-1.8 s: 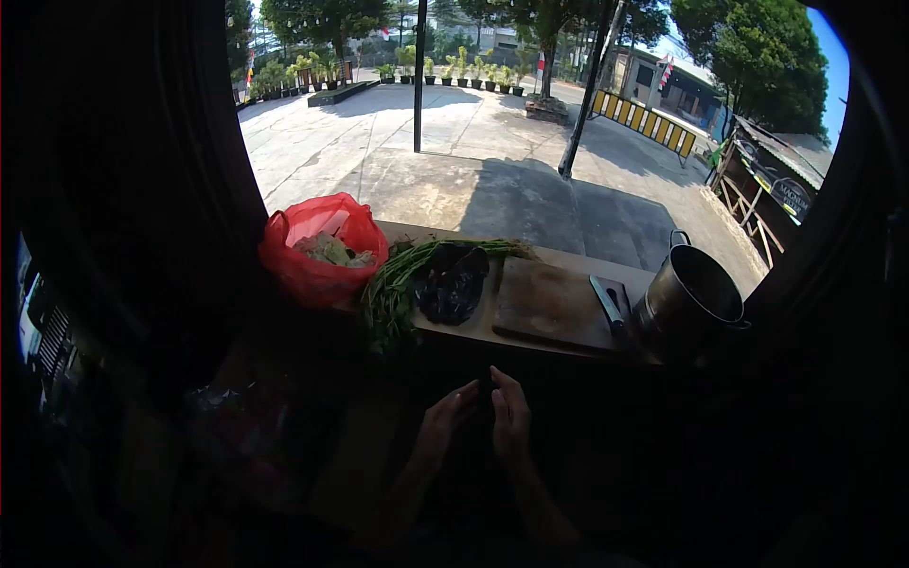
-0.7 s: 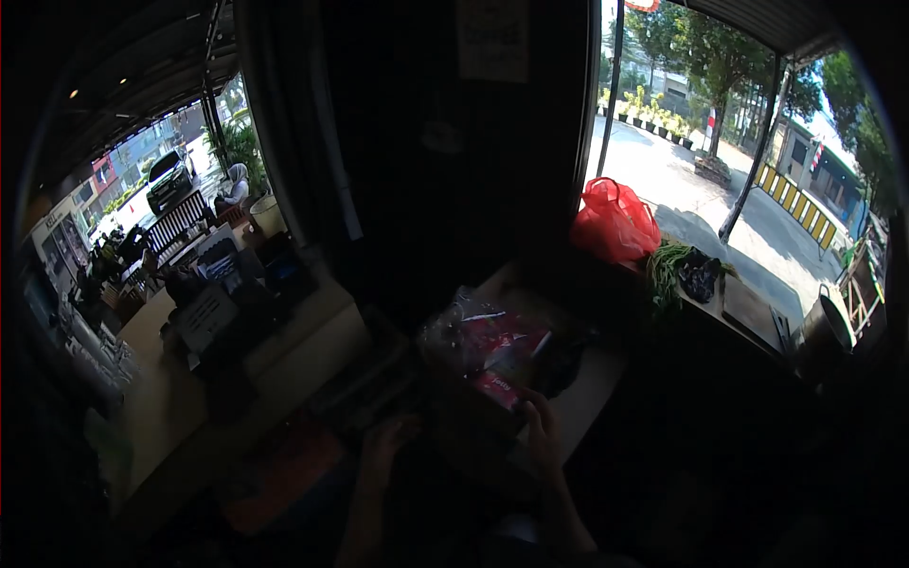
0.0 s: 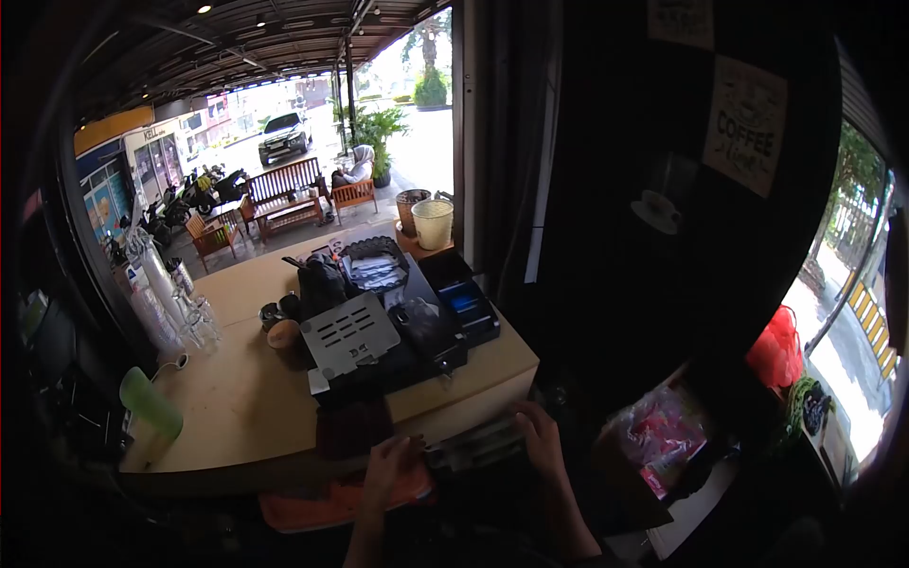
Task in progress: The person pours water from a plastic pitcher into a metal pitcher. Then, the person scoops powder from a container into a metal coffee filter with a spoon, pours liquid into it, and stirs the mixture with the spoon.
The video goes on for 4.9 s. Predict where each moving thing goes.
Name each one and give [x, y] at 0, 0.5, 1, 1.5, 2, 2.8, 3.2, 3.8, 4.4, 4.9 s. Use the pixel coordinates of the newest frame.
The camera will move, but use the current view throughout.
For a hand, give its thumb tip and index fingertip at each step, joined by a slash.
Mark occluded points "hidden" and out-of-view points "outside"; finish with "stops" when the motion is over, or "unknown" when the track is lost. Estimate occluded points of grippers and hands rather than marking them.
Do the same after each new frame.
green plastic pitcher: [151, 403] [151, 403] [151, 403] [151, 403] [151, 403] [151, 403] [152, 402] [174, 385] [220, 355] [248, 340]
left hand: [404, 440]/[415, 437] [310, 379]/[322, 373] [247, 376]/[255, 371] [261, 367]/[261, 344] [252, 374]/[255, 348] [118, 352]/[125, 342] [131, 357]/[142, 369] [159, 339]/[168, 353] [206, 305]/[216, 313] [254, 292]/[265, 280]
right hand: [519, 417]/[516, 403] [399, 366]/[396, 354] [309, 385]/[313, 377] [278, 384]/[284, 372] [260, 388]/[268, 374] [158, 370]/[162, 363] [155, 382]/[157, 378] [177, 370]/[180, 366] [231, 340]/[227, 333] [262, 325]/[255, 324]

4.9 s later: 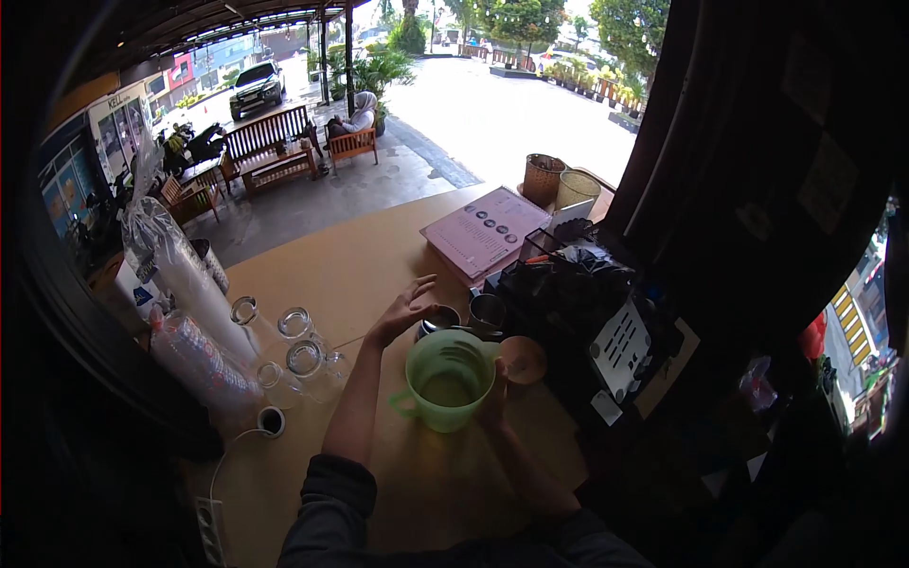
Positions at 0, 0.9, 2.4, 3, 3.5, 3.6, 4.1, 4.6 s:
green plastic pitcher: [450, 379] [446, 378] [429, 290] stops
metal coffee filter: [439, 322] [395, 290] [386, 330] [388, 387] [433, 416] [445, 419] [501, 415] [504, 422]
metal spoon: [452, 308] [429, 275] [441, 308] [458, 374] [489, 405] [500, 407] [549, 408] [539, 432]
small metal pitcher: [487, 312] [487, 312] [467, 325] [454, 381] [455, 446] [476, 444] [476, 444] hidden
left hand: [437, 300]/[431, 275] [409, 313]/[394, 269] [411, 369]/[390, 293] [411, 433]/[394, 347] [453, 451]/[437, 383] [465, 450]/[447, 382] [524, 440]/[502, 382] [518, 444]/[506, 392]
right hand: [502, 358]/[467, 355] [507, 359]/[467, 345] [476, 304]/[483, 284] [447, 375]/[452, 371] [450, 462]/[458, 454] [463, 459]/[475, 450] [537, 444]/[549, 425] [577, 440]/[554, 431]

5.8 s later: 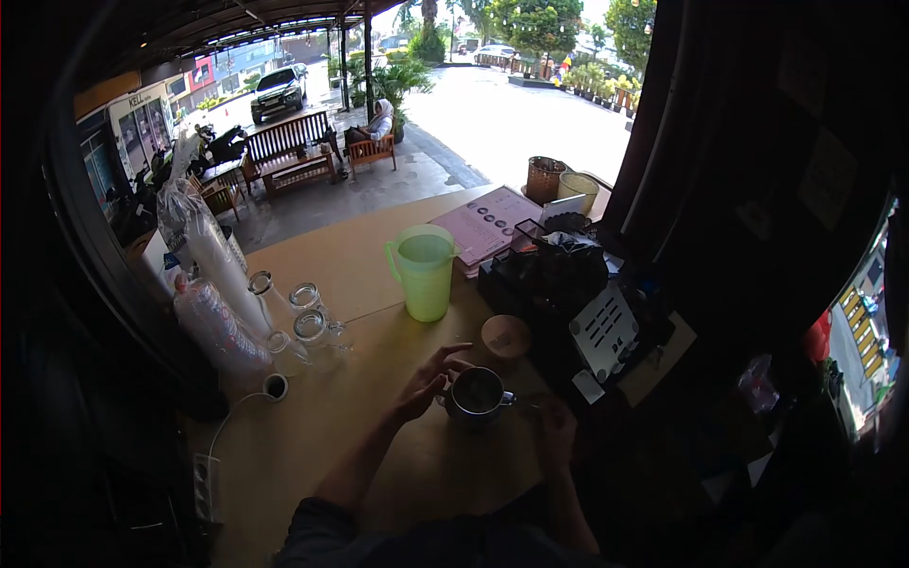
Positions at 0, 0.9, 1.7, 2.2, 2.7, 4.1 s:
metal spoon: [528, 406] [530, 423] [530, 423] [530, 423] [530, 423] [520, 423]
round wooden lid: [504, 335] [494, 335] [503, 327] [498, 313] [471, 317] [468, 330]
glass jar of brown powder: [503, 355] [493, 355] [488, 355] [487, 352] [474, 357] [475, 354]
left hand: [459, 392]/[472, 357] [496, 363]/[493, 321] [492, 371]/[492, 329] [488, 376]/[492, 332] [470, 387]/[471, 337] [458, 368]/[477, 363]
right hand: [544, 403]/[535, 402] [483, 359]/[497, 319] [488, 343]/[511, 313] [510, 300]/[501, 296] [472, 290]/[467, 307] [530, 431]/[532, 429]

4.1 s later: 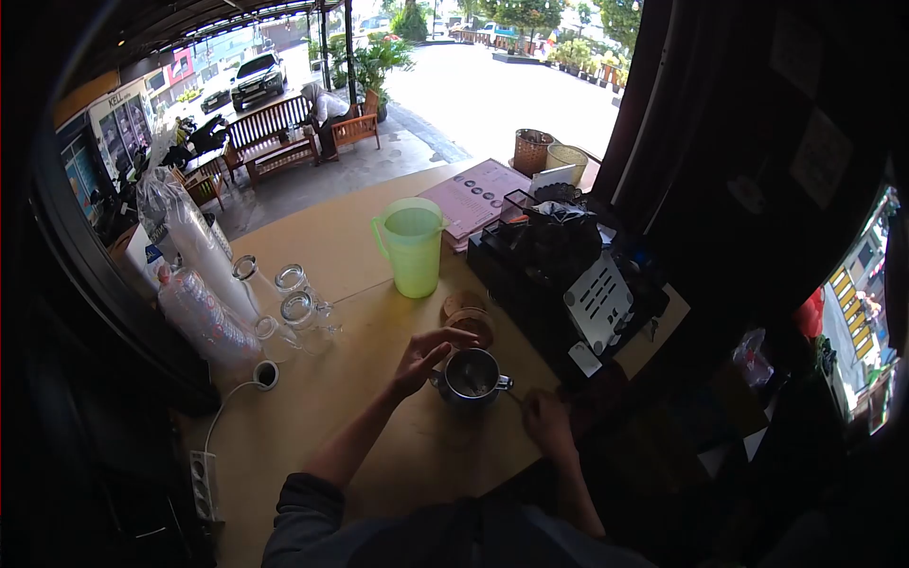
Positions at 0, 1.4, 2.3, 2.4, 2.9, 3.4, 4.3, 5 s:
metal coffee filter: [470, 378] [420, 348] [409, 346] [416, 350] [417, 360] [418, 356] [393, 353] [399, 382]
small metal pitcher: hidden [460, 387] hidden hidden hidden hidden [407, 391] [407, 391]
clear glass mug: [304, 318] [304, 318] [304, 318] [303, 309] [344, 342] [384, 370] [399, 407] [401, 416]
left hand: [451, 344]/[471, 337] [430, 370]/[417, 317] [332, 320]/[302, 288] [322, 324]/[299, 293] [344, 337]/[326, 328] [368, 353]/[399, 347] [401, 422]/[406, 371] [398, 419]/[401, 375]
right hand: [527, 407]/[529, 404] [463, 406]/[480, 362] [396, 373]/[415, 312] [401, 374]/[425, 316] [402, 380]/[434, 321] [404, 390]/[430, 322] [383, 383]/[406, 326] [403, 406]/[411, 353]

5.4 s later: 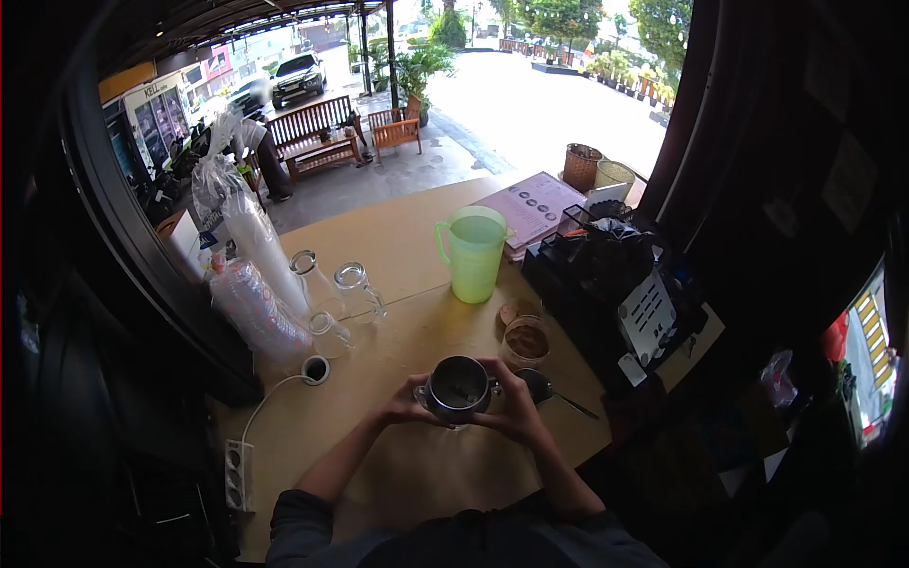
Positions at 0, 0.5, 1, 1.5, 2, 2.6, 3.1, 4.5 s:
green plastic pitcher: [476, 254] [476, 254] [476, 254] [476, 254] [476, 254] [476, 254] [476, 254] [465, 281]
small metal pitcher: [533, 385] [533, 385] [533, 385] [533, 385] [504, 378] [449, 328] [438, 325] [424, 340]
glass jar of brown powder: [525, 341] [521, 339] [542, 333] [557, 331] stops
right hand: [461, 415]/[472, 362] [504, 358]/[525, 304] [529, 350]/[549, 307] [510, 390]/[533, 341] [498, 401]/[504, 351] [439, 344]/[443, 316] [407, 264]/[441, 232] [461, 309]/[468, 311]

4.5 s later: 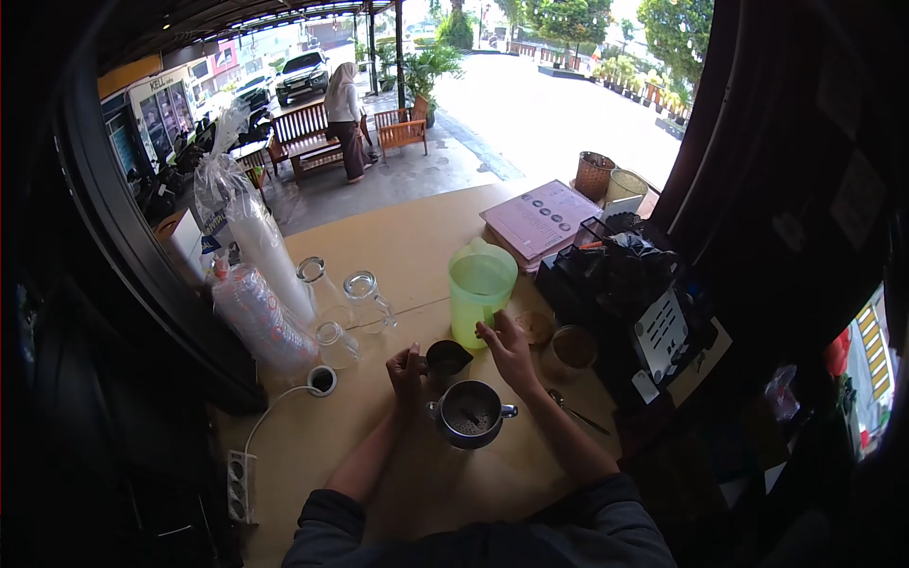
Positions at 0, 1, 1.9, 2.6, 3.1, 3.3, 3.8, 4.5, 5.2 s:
green plastic pitcher: [481, 295] [514, 352] [507, 346] [483, 336] [476, 331] [474, 330] [470, 331] [464, 329] [459, 331]
small metal pitcher: [447, 364] [446, 323] [450, 309] [429, 314] [422, 313] [420, 314] [416, 314] [412, 315] [407, 315]
left hand: [414, 343]/[422, 364] [409, 299]/[410, 318] [418, 288]/[418, 309] [399, 297]/[400, 315] [394, 297]/[393, 315] [391, 298]/[390, 315] [388, 298]/[388, 319] [383, 299]/[383, 319] [377, 299]/[379, 317]
right hand: [478, 325]/[484, 326] [547, 369]/[539, 384] [533, 361]/[536, 364] [507, 337]/[523, 353] [497, 324]/[514, 342] [494, 325]/[512, 341] [489, 322]/[505, 336] [480, 320]/[502, 337] [472, 323]/[497, 340]

